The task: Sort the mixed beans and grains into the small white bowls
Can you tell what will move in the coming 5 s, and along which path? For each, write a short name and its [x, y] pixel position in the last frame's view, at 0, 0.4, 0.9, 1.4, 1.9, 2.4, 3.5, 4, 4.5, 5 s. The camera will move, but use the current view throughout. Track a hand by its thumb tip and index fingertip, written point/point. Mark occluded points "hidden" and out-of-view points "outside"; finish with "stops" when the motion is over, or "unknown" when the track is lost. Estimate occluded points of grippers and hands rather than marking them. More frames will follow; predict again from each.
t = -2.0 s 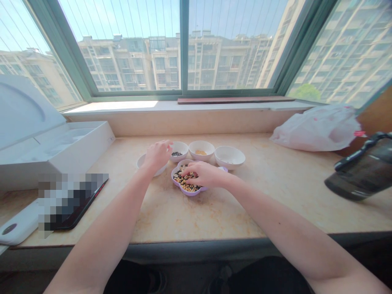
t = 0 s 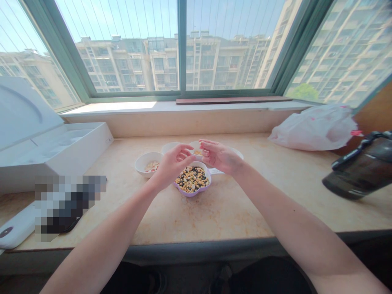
pale peanut: [201, 147] [193, 153] [168, 144] [153, 154] hidden hidden hidden hidden hidden hidden
yellow bean: hidden hidden hidden hidden hidden [185, 174] [203, 148] [204, 147] hidden hidden
black bean: hidden hidden hidden hidden hidden hidden hidden [198, 179] [196, 168] [183, 150]
left hand: [196, 157]/[195, 151] [194, 155]/[193, 152] [170, 144]/[173, 144] [152, 155]/[155, 156] [160, 158]/[158, 162] [162, 156]/[162, 159] [196, 187]/[199, 183] [195, 182]/[197, 186] [195, 169]/[195, 172] [183, 149]/[183, 150]
right hand: [200, 145]/[199, 144] [190, 156]/[191, 156] [187, 161]/[187, 163] unknown

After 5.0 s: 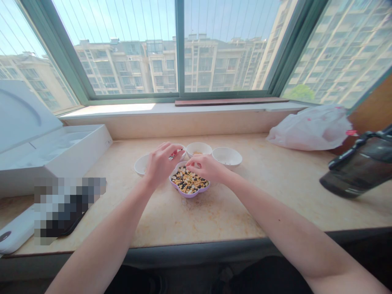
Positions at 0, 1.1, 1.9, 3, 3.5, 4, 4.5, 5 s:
pale peanut: hidden [185, 176] [195, 152] [157, 163] hidden hidden hidden hidden
small white grain: hidden hidden hidden hidden hidden hidden [190, 174] [190, 161]
left hand: [182, 151]/[182, 152] [172, 154]/[174, 153] [190, 161]/[191, 157] [155, 161]/[154, 165] [163, 157]/[162, 160] [166, 157]/[166, 160] [166, 157]/[166, 160] [180, 161]/[180, 165]
right hand: [187, 168]/[187, 170] [185, 179]/[186, 183] [194, 150]/[192, 151] [187, 183]/[187, 182] [194, 188]/[203, 187] [193, 180]/[192, 186] [188, 177]/[195, 184] [188, 163]/[188, 165]

